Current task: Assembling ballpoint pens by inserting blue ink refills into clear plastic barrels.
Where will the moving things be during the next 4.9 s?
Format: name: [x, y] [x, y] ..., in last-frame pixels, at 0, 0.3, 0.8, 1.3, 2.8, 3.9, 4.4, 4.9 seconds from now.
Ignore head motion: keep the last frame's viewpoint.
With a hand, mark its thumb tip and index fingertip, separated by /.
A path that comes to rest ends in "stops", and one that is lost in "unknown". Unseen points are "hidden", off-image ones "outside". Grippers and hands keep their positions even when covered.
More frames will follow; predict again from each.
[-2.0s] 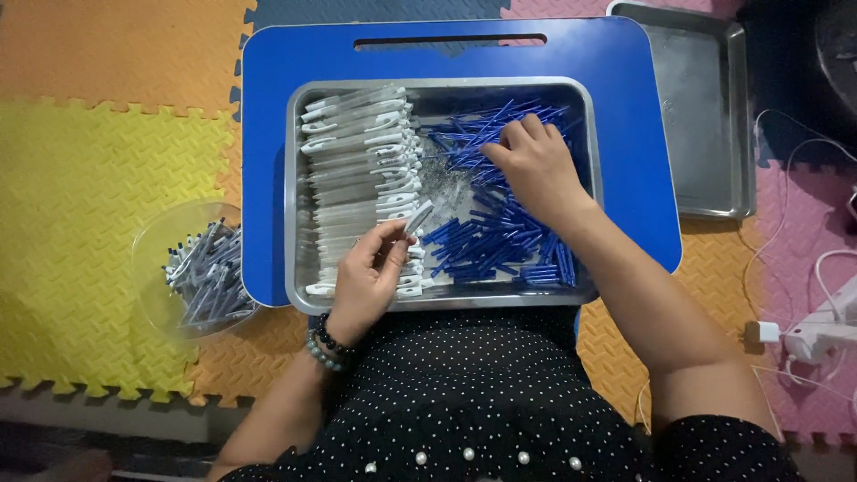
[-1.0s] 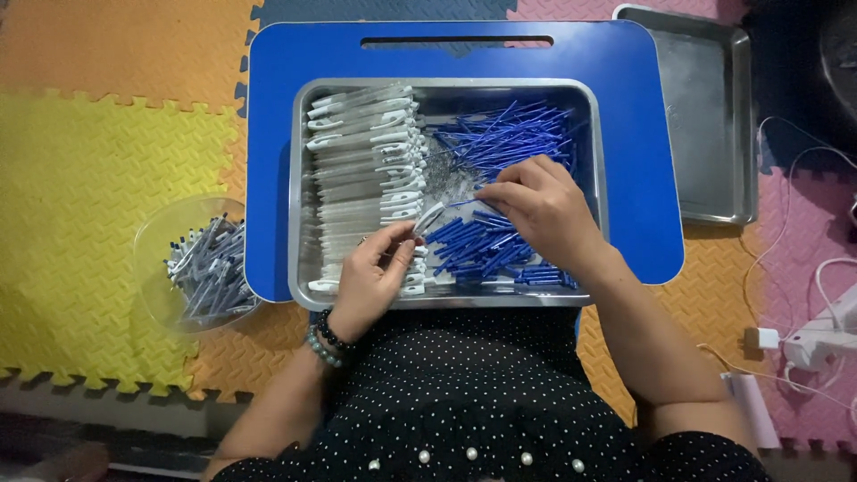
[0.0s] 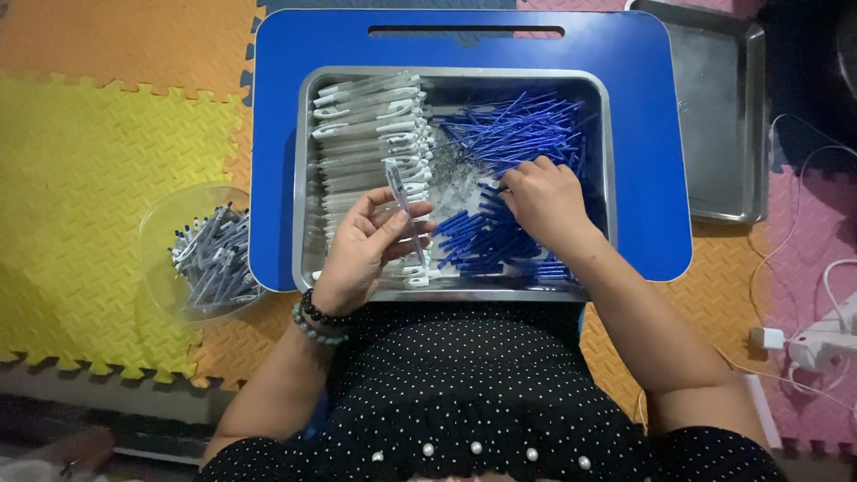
clear pen barrel with white clip: [406, 212] [415, 210] [427, 219] [435, 222] [382, 198] hidden hidden hidden
blue pen plunger: hidden [480, 179] [475, 194] [479, 196] hidden hidden hidden hidden
left hand: [402, 212]/[400, 190] [413, 223]/[414, 200] [418, 230]/[428, 211] [423, 237]/[429, 220] [367, 215]/[375, 197] [379, 249]/[380, 242] [378, 249]/[379, 236] [389, 235]/[393, 222]
right hand: [506, 194]/[510, 187] [494, 182]/[489, 177] [494, 192]/[488, 183] [492, 193]/[496, 181] [475, 191]/[470, 177] [478, 201]/[475, 191] stops

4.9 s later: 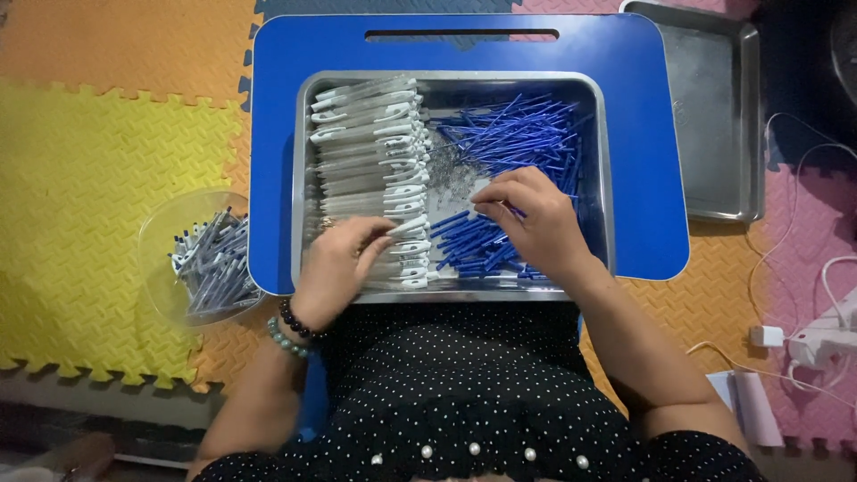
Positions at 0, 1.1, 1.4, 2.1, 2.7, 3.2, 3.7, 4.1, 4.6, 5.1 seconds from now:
clear pen barrel with white clip: [390, 233] [405, 225] [416, 225] [416, 226] [423, 229] [417, 226] [423, 234] stops
thin blue ink refill: hidden hidden hidden [503, 189] [454, 211] hidden hidden hidden hidden hidden
blue pen plunger: hidden hidden hidden hidden hidden [481, 189] [472, 199] [466, 203] [463, 214] hidden
left hand: [389, 239]/[393, 225] [405, 230]/[413, 211] [413, 236]/[420, 217] [410, 237]/[418, 218] [416, 240]/[427, 225] [413, 238]/[420, 218] [417, 243]/[425, 227] stops
right hand: [480, 204]/[477, 200] [555, 163]/[556, 159] [544, 175]/[545, 157] [535, 179]/[534, 178] [480, 188]/[465, 182] [486, 196]/[485, 190] [483, 195]/[486, 172] [482, 194]/[481, 180] [478, 207]/[476, 206] [466, 215]/[464, 218]

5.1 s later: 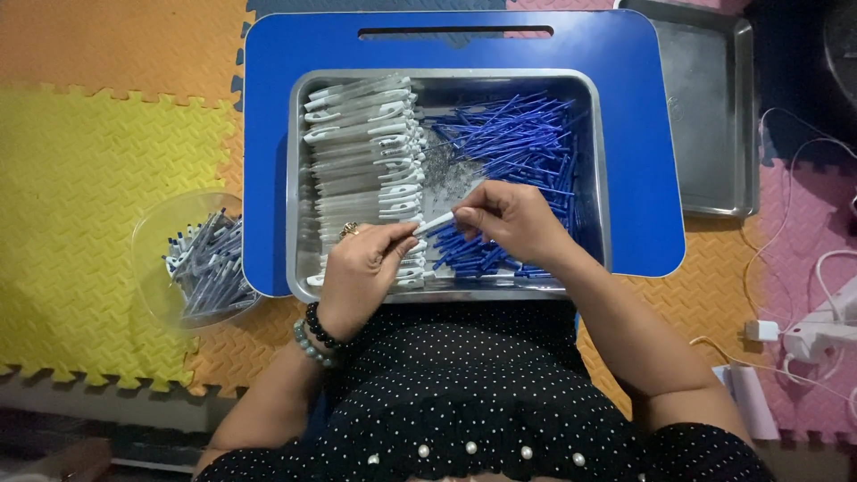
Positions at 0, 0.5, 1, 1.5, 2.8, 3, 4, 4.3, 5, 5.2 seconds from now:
clear pen barrel with white clip: hidden hidden hidden hidden [411, 225] [409, 223] [416, 224] [420, 225] [385, 210] [394, 214]
left hand: [413, 240]/[417, 228] [409, 245]/[413, 232] [191, 234]/[171, 210] [373, 241]/[375, 228] [406, 238]/[418, 225] [401, 235]/[413, 222] [407, 236]/[416, 219] [407, 241]/[420, 225] [377, 226]/[385, 207] [386, 228]/[392, 208]
right hand: [461, 213]/[459, 215] [456, 210]/[451, 210] [447, 212]/[454, 206] [461, 197]/[458, 191] [520, 164]/[516, 160] [530, 174]/[534, 164] [507, 173]/[499, 175] [500, 166]/[479, 173] [461, 208]/[469, 210] [463, 217]/[474, 208]

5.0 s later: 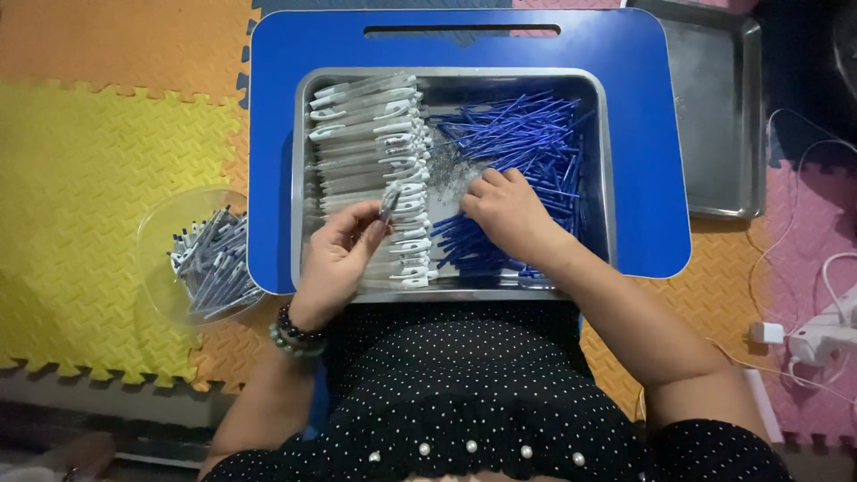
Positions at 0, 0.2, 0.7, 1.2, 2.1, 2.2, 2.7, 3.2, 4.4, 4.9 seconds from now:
clear pen barrel with white clip: [387, 209] [396, 213] [404, 219] [418, 225] [427, 233] [427, 234] [426, 234] [416, 232] hidden hidden
left hand: [379, 225]/[387, 206] [387, 227]/[393, 207] [394, 233]/[403, 216] [409, 242]/[419, 224] [418, 250]/[421, 233] [416, 249]/[421, 233] [416, 253]/[419, 235] [405, 253]/[413, 237] [350, 242]/[364, 228] [342, 254]/[348, 244]
right hand: [463, 207]/[471, 209] [465, 216]/[476, 207] [483, 192]/[477, 183] [485, 184]/[478, 177] [467, 208]/[459, 209] [465, 209]/[460, 211] [460, 210]/[458, 219] [458, 205]/[449, 203] [462, 194]/[461, 183] [481, 184]/[482, 170]

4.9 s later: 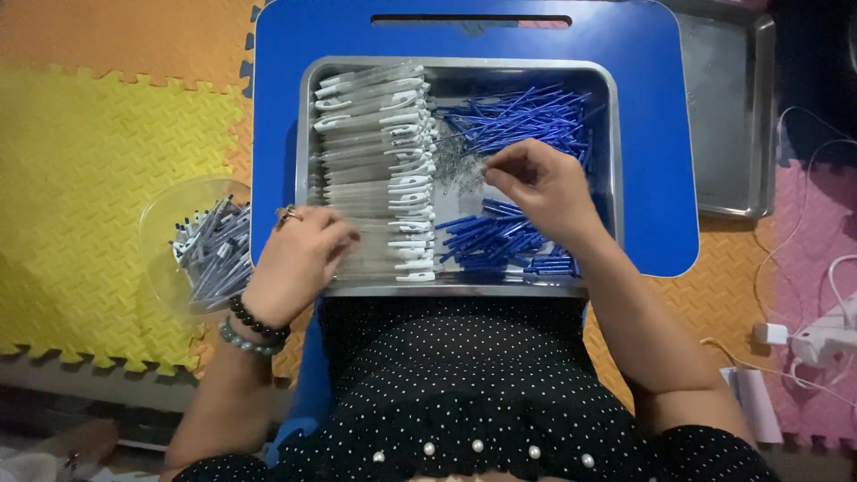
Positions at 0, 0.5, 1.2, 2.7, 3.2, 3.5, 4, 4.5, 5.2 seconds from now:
clear pen barrel with white clip: hidden [408, 227] [445, 234] [425, 218] [430, 223] [438, 224] [419, 222] [437, 222] [446, 231]
thin blue ink refill: hidden hidden hidden [499, 179] [482, 193] [463, 206] hidden hidden hidden
left hand: [348, 246]/[354, 236] [438, 233]/[428, 215] [450, 243]/[458, 226] [425, 224]/[432, 202] [427, 232]/[439, 211] [432, 234]/[442, 212] [418, 226]/[422, 193] [429, 237]/[438, 208] [439, 245]/[451, 219]
right hand: [491, 179]/[492, 165] [464, 236]/[464, 221] [473, 218]/[476, 204] [530, 167]/[523, 166] [517, 168]/[504, 169] [487, 184]/[466, 191] [503, 199]/[511, 197] [486, 198]/[487, 189] [496, 206]/[504, 185]

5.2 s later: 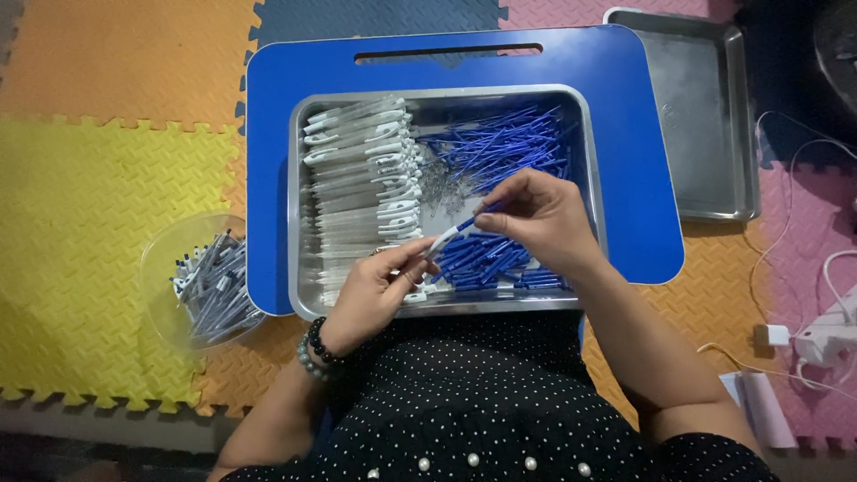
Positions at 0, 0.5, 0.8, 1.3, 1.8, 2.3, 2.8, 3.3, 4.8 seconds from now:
clear pen barrel with white clip: [431, 250] [433, 252] [434, 252] [430, 257] [335, 230] hidden hidden hidden hidden
left hand: [425, 264]/[435, 238] [426, 269]/[433, 250] [425, 267]/[434, 249] [421, 269]/[430, 254] [328, 237]/[336, 229] [237, 230]/[234, 221] [376, 264]/[389, 245] [381, 261]/[392, 249] [408, 260]/[421, 232]
right hand: [477, 224]/[484, 203] [474, 215]/[468, 213] [469, 223]/[463, 223] [465, 230]/[456, 226] [464, 225]/[459, 222] [464, 220]/[461, 222] [470, 239]/[463, 224] [465, 243]/[459, 233] [453, 224]/[452, 214]

